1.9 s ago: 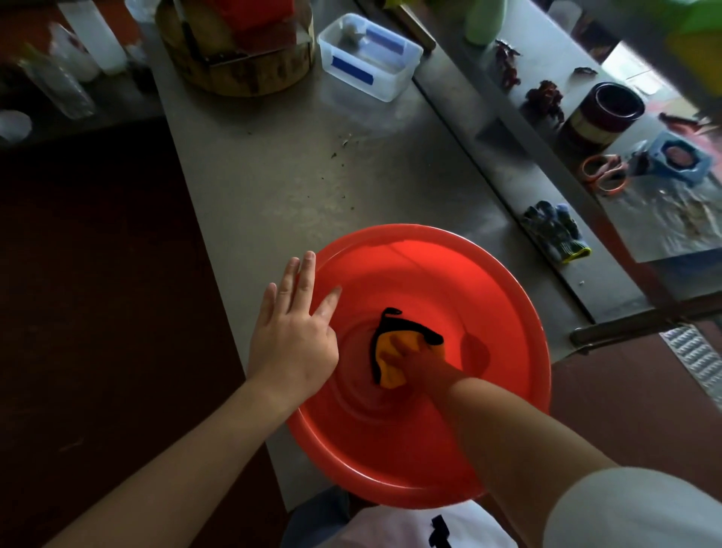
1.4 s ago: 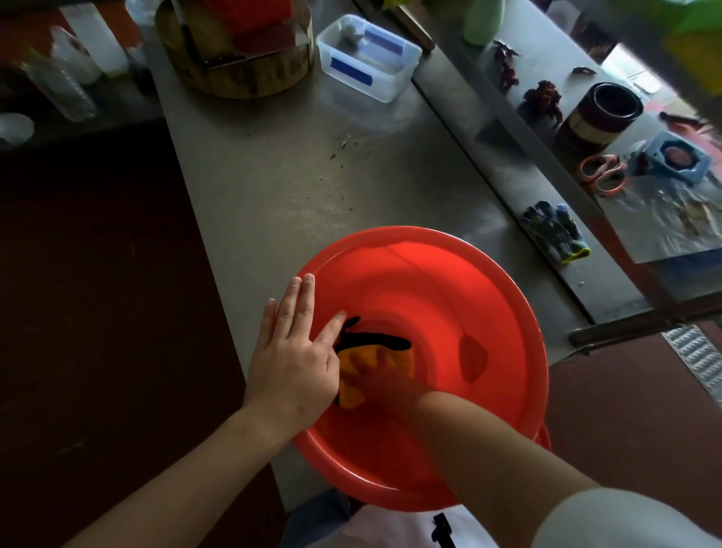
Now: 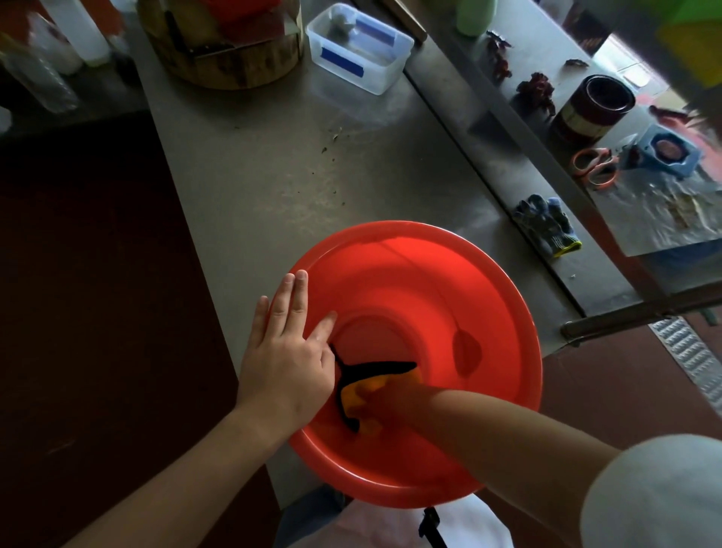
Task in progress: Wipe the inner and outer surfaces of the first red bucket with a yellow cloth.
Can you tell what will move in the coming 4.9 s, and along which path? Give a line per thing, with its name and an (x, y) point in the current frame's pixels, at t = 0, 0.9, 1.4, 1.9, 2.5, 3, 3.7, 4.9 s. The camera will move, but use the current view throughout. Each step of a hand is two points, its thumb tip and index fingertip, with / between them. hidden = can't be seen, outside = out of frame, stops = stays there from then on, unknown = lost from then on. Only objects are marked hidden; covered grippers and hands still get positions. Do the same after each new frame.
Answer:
yellow cloth with black trim: (375, 392) (367, 353) (365, 354) (370, 371) (371, 350) (380, 374) (388, 380) (364, 384)
right hand: (373, 419)/(367, 413) (357, 378)/(342, 355) (346, 399)/(330, 367) (363, 417)/(341, 396) (365, 388)/(345, 363) (370, 396)/(358, 384) (383, 400)/(369, 380) (349, 414)/(340, 381)

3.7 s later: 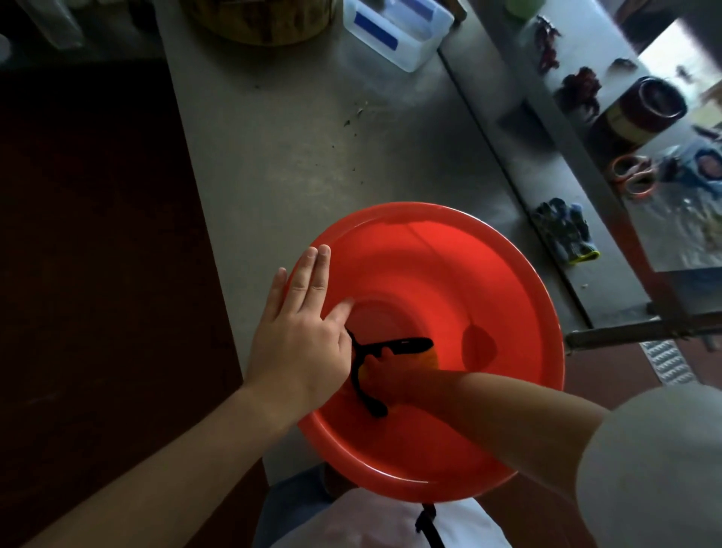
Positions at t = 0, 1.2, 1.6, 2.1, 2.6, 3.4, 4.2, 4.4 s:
red plastic bucket with wire handle: (420, 350) (419, 349) (423, 349) (422, 353) (423, 350) (448, 389) (458, 426) (450, 417)
yellow cloth with black trim: (391, 368) (366, 370) (388, 322) (384, 357) (395, 331) (516, 355) (490, 494) (484, 503)
left hand: (340, 323)/(346, 301) (339, 324)/(346, 302) (338, 322)/(344, 300) (339, 323)/(346, 300) (337, 322)/(341, 304) (405, 409)/(395, 363) (433, 495)/(428, 440) (416, 489)/(403, 438)
right hand: (385, 388)/(372, 366) (348, 398)/(342, 364) (367, 334)/(372, 312) (373, 368)/(371, 342) (402, 348)/(388, 320) (523, 369)/(482, 322) (517, 511)/(483, 454) (476, 537)/(463, 448)

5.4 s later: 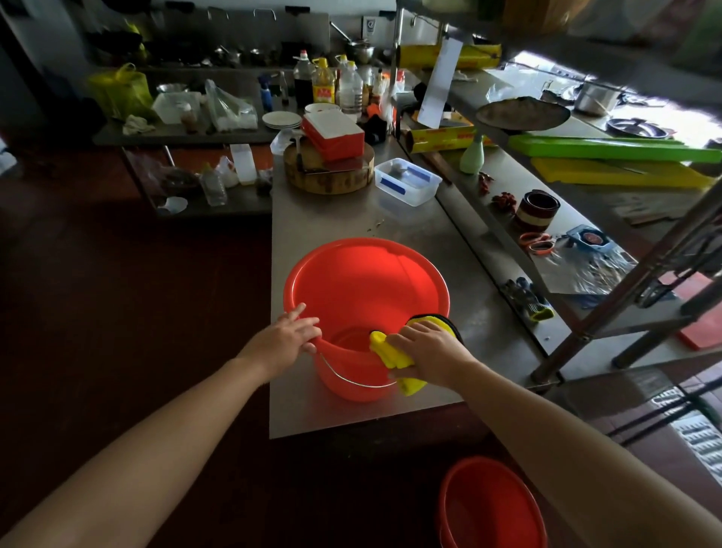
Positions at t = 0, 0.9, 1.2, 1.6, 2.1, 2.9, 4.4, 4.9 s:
red plastic bucket with wire handle: (365, 316) (362, 318) (356, 316) (359, 315) (359, 311) (359, 308) (380, 341) (380, 337)
yellow cloth with black trim: (411, 351) (402, 359) (399, 355) (387, 362) (409, 346) (410, 317) (413, 287) (425, 298)
left hand: (315, 342)/(321, 334) (332, 372)/(331, 346) (324, 362)/(330, 348) (341, 371)/(341, 348) (320, 358)/(324, 339) (354, 339)/(347, 328) (338, 365)/(350, 299) (329, 282)/(357, 256)
right hand: (387, 376)/(388, 338) (368, 379)/(369, 344) (377, 379)/(376, 341) (351, 377)/(357, 343) (386, 369)/(383, 336) (395, 334)/(390, 313) (412, 309)/(405, 293) (411, 323)/(408, 302)

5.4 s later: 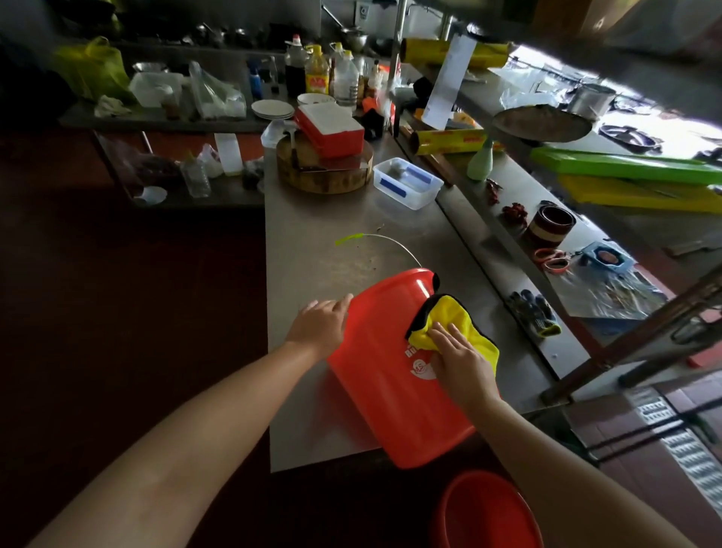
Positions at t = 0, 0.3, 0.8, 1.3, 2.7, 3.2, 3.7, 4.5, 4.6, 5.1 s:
red plastic bucket with wire handle: (404, 368) (404, 366) (417, 361) (425, 356) stops
yellow cloth with black trim: (453, 336) (420, 336) (416, 333) (432, 323) (441, 328) (446, 342) (478, 346) (472, 359) (485, 359) (440, 383)
left hand: (341, 315)/(349, 291) (335, 316)/(358, 286) (356, 315)/(379, 280) (373, 302)/(374, 280) (364, 303)/(386, 271) (361, 304)/(384, 275) (355, 301)/(382, 273) (360, 303)/(382, 275) (359, 301)/(385, 274) (363, 291)/(395, 268)
right hand: (431, 357)/(430, 329) (381, 349)/(381, 327) (372, 345)/(366, 317) (394, 328)/(388, 298) (397, 337)/(397, 300) (415, 357)/(406, 323) (443, 341)/(446, 309) (446, 358)/(448, 325) (459, 350)/(462, 320) (411, 421)/(399, 382)

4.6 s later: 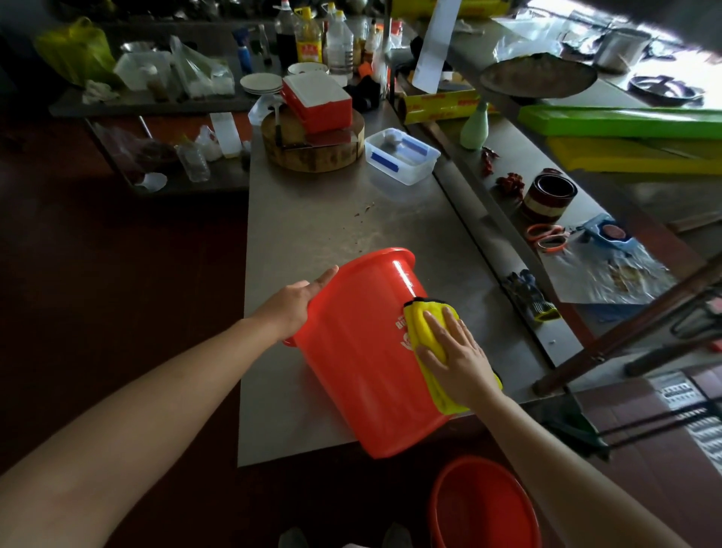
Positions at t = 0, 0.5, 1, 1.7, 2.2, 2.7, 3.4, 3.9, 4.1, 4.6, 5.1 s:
red plastic bucket with wire handle: (375, 350) (379, 351) (374, 350) (377, 348) (374, 348) (375, 350) (365, 350) (357, 352) (352, 352) (349, 353) (333, 359)
yellow cloth with black trim: (447, 356) (398, 382) (439, 380) (368, 316) (398, 367) (386, 342) (411, 380) (384, 330) (372, 306) (403, 392) (349, 309)
left hand: (312, 293)/(336, 263) (316, 281)/(346, 255) (318, 284)/(346, 253) (302, 289)/(344, 263) (312, 287)/(339, 261) (315, 295)/(334, 264) (302, 291)/(322, 263) (313, 269)/(329, 252) (301, 276)/(323, 257) (293, 281)/(308, 261) (266, 303)/(275, 284)
right hand: (418, 347)/(425, 312) (363, 424)/(351, 381) (410, 389)/(415, 348) (335, 342)/(328, 304) (366, 402)/(358, 358) (348, 361)/(345, 317) (369, 397)/(375, 354) (342, 333)/(351, 295) (332, 311)/(343, 276) (362, 405)/(373, 361) (306, 313)/(318, 276)

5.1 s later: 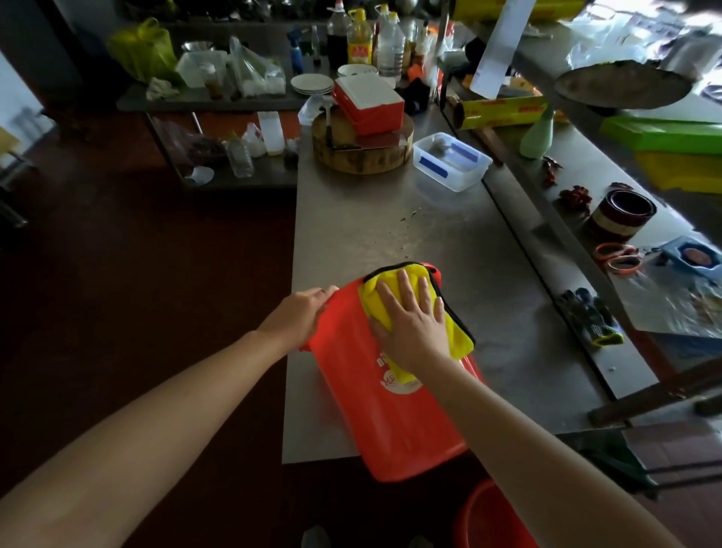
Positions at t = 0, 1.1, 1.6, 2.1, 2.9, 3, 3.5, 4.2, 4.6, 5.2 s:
red plastic bucket with wire handle: (393, 369) (424, 373) (422, 363) (413, 362) (405, 364) (403, 364) (408, 365) (404, 365) stops
yellow cloth with black trim: (413, 320) (453, 378) (429, 329) (459, 327) (416, 333) (427, 333) (430, 349) (472, 362) (406, 363) (454, 382)
left hand: (330, 306)/(337, 288) (399, 274)/(404, 268) (376, 278)/(386, 269) (358, 282)/(370, 267) (364, 280)/(379, 261) (362, 281)/(377, 263) (364, 278)/(379, 262) stops
right hand: (370, 321)/(381, 284) (404, 381)/(417, 337) (382, 334)/(391, 293) (424, 316)/(442, 282) (371, 341)/(377, 302) (395, 332)/(404, 296) (383, 355)/(388, 315) (428, 345)/(447, 313) (370, 383)/(372, 345) (401, 388)/(411, 347)

